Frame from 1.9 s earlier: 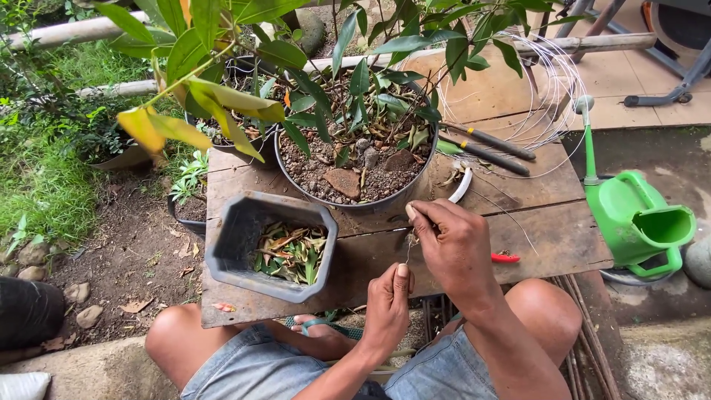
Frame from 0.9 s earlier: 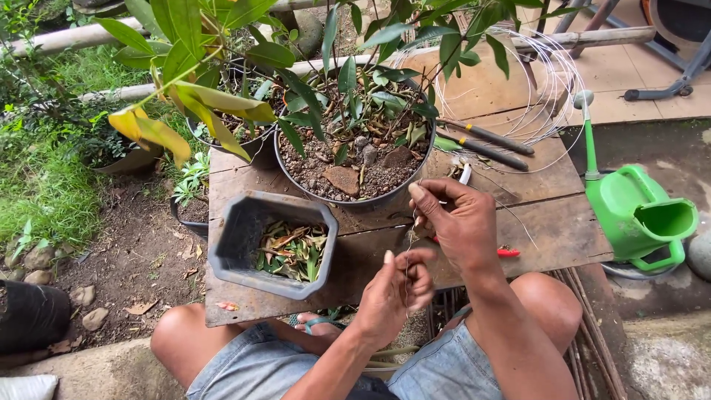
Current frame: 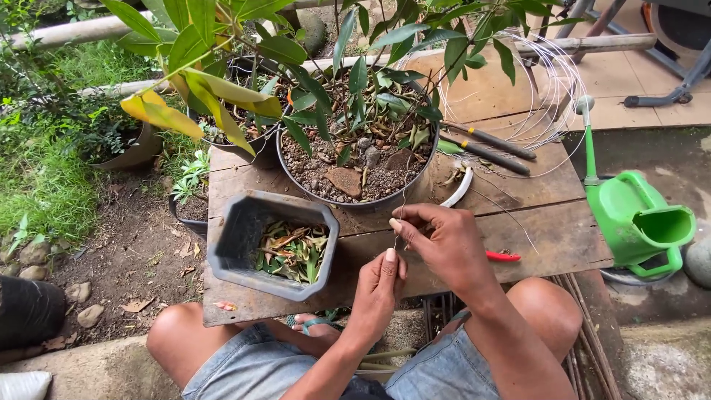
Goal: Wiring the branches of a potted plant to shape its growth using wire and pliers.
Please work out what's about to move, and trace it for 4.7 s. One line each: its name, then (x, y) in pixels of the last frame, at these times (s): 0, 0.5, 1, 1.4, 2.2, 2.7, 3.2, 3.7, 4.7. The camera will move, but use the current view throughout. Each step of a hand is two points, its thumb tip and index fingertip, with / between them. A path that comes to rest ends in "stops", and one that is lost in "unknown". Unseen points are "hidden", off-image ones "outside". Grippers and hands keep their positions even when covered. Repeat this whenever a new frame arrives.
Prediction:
short piece of silver wire: (397, 237) (404, 235) (409, 239) (410, 239) (406, 236) (412, 243) (404, 242) (409, 248) (387, 129)
left hand: (394, 252)/(404, 279) (374, 254)/(410, 255) (402, 279)/(413, 290) (404, 276)/(410, 298) (406, 274)/(412, 265) (416, 279)/(422, 267) (412, 276)/(418, 273) (418, 279)/(413, 281) (378, 161)/(373, 144)
right hand: (391, 226)/(391, 213) (400, 218)/(399, 202) (410, 201)/(412, 194) (414, 198)/(414, 193) (407, 202)/(408, 198) (402, 207)/(403, 200) (393, 214)/(392, 207) (398, 213)/(398, 207) (399, 108)/(401, 107)

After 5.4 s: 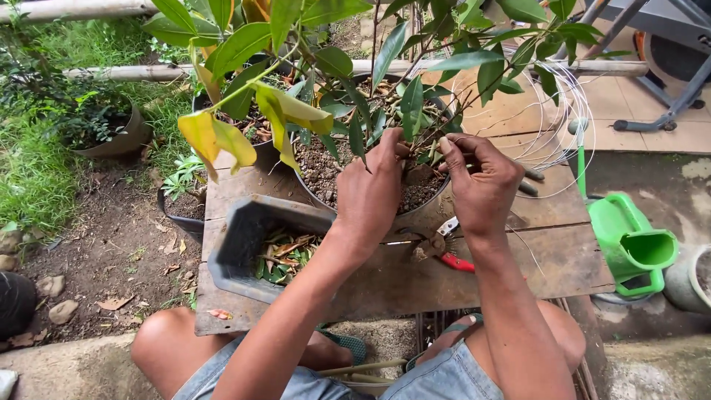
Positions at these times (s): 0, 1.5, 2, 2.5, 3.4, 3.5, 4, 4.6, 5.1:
short piece of silver wire: (425, 146) (425, 151) (408, 142) (405, 135) (427, 150) (425, 151) (412, 144) (411, 140) (420, 142)
left hand: (394, 166)/(398, 139) (394, 162)/(399, 140) (385, 161)/(398, 142) (391, 162)/(403, 148) (404, 159)/(408, 150) (404, 159)/(409, 152) (402, 160)/(398, 155) (398, 150)/(398, 157) (398, 153)/(401, 150)
right hand: (445, 139)/(446, 136) (451, 138)/(449, 137) (418, 134)/(415, 136) (409, 122)/(409, 115) (451, 142)/(454, 137) (443, 145)/(446, 142) (422, 141)/(422, 138) (416, 134)/(425, 129) (428, 143)/(431, 130)

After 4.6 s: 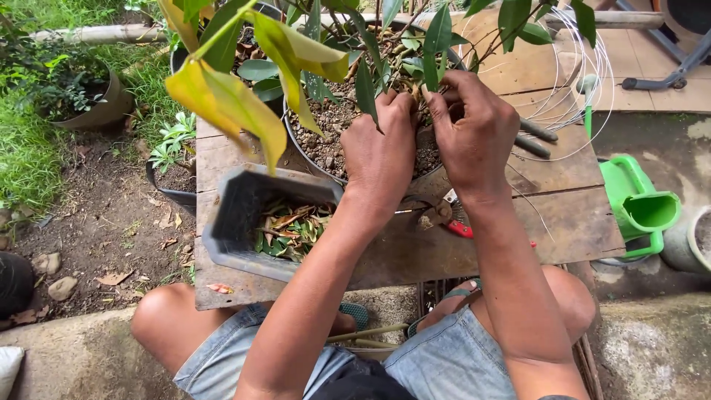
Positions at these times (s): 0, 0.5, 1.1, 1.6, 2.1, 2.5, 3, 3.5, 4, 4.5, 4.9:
short piece of silver wire: (421, 94) (432, 97) (427, 100) (426, 104) (423, 106) (424, 109) (419, 108) (428, 109) (434, 113) (449, 95) (475, 113)
left hand: (405, 107)/(406, 115) (405, 111)/(408, 108) (404, 108)/(407, 106) (392, 114)/(402, 118) (399, 116)/(398, 112) (412, 120)/(400, 118) (409, 117)/(399, 122) (400, 124)/(399, 122) (394, 130)/(397, 130) (392, 131)/(398, 126) (398, 123)/(398, 125)
right hand: (428, 87)/(438, 80) (441, 97)/(446, 81) (430, 106)/(417, 91) (425, 106)/(433, 98) (428, 108)/(445, 101) (431, 102)/(435, 93) (425, 101)/(443, 100) (443, 102)/(447, 102) (445, 104)/(460, 111) (460, 94)/(472, 80) (438, 113)/(444, 111)

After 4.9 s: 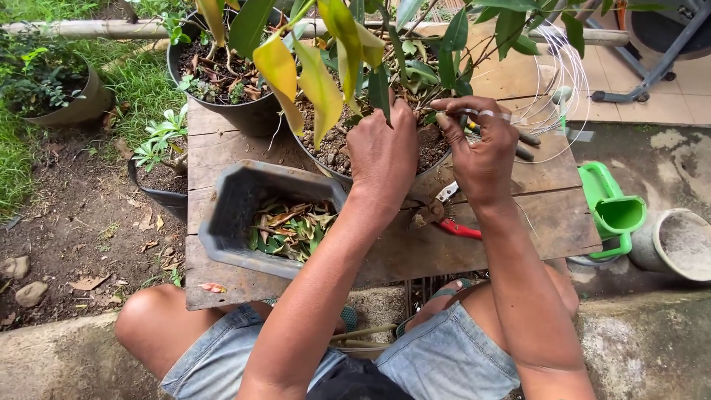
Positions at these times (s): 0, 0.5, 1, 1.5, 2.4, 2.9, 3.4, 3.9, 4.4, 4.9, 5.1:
short piece of silver wire: (472, 112) (481, 133) (477, 97) (419, 101) (442, 104) (434, 95) (427, 92) (434, 100) (428, 105) (460, 93) (484, 94)
right hand: (438, 111)/(445, 110) (437, 111)/(430, 95) (444, 102)/(438, 101) (422, 93)/(425, 94) (441, 112)/(459, 87) (435, 95)/(449, 87) (439, 90)/(437, 85) (430, 102)/(446, 88) (425, 93)/(442, 102) (443, 106)/(464, 92) (442, 100)/(493, 76)

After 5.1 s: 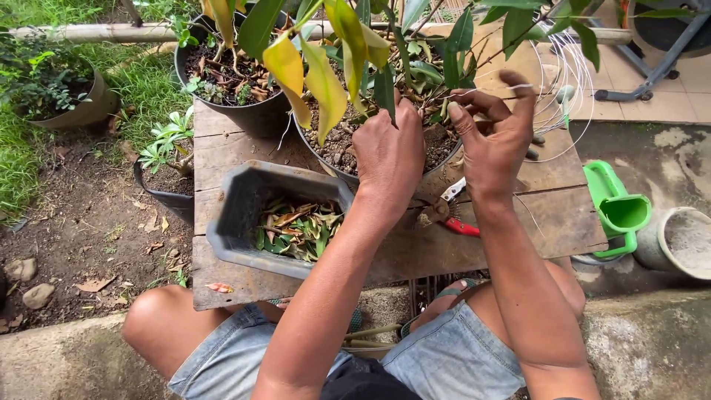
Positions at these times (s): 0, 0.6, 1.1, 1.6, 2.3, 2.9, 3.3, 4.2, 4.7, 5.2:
short piece of silver wire: (489, 94) (487, 160) (512, 143) (488, 104) (434, 95) (434, 92) (454, 105) (454, 83) (461, 75) (456, 76)
left hand: (408, 120)/(404, 125) (405, 119)/(405, 122) (403, 119)/(405, 121) (404, 120)/(408, 126) (402, 121)/(406, 125) (412, 119)/(408, 105) (402, 119)/(404, 126) (427, 113)/(412, 133) (425, 105)/(419, 106) (423, 97)/(426, 79)
right hand: (447, 102)/(498, 76) (440, 113)/(454, 116) (460, 99)/(432, 88) (443, 112)/(436, 100) (425, 79)/(440, 60) (431, 71)/(459, 58) (476, 97)/(489, 78) (446, 84)/(452, 83) (446, 86)/(452, 82) (455, 99)/(449, 63)

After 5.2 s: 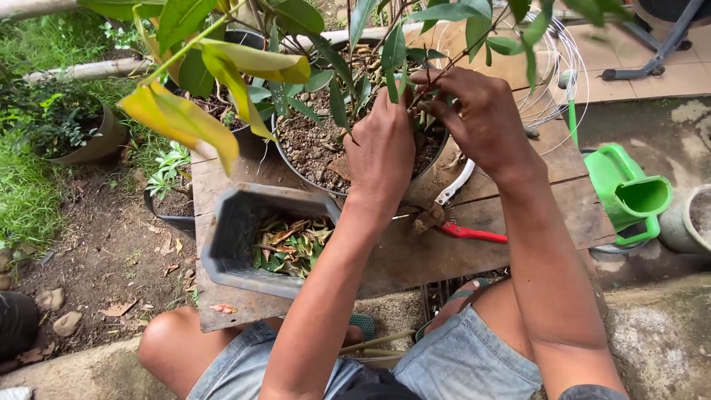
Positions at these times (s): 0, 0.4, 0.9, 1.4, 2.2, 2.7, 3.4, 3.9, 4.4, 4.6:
short piece of silver wire: (424, 83) (430, 88) (433, 92) (449, 110) (437, 114) (429, 79) (424, 86) (421, 91) (425, 86) (446, 79)
left hand: (395, 107)/(396, 89) (401, 105)/(401, 98) (405, 103)/(398, 103) (392, 112)/(395, 105) (416, 105)/(412, 101) (412, 107)/(409, 111) (397, 109)/(400, 110) (416, 109)/(405, 106) (412, 106)/(403, 109) (405, 108)/(403, 103)
right hand: (426, 106)/(413, 72) (420, 107)/(436, 86) (418, 108)/(455, 84) (477, 129)/(502, 123) (446, 114)/(468, 131) (438, 46)/(449, 63) (397, 37)/outside (416, 96)/(429, 82) (420, 83)/(431, 96) (422, 78)/(430, 96)

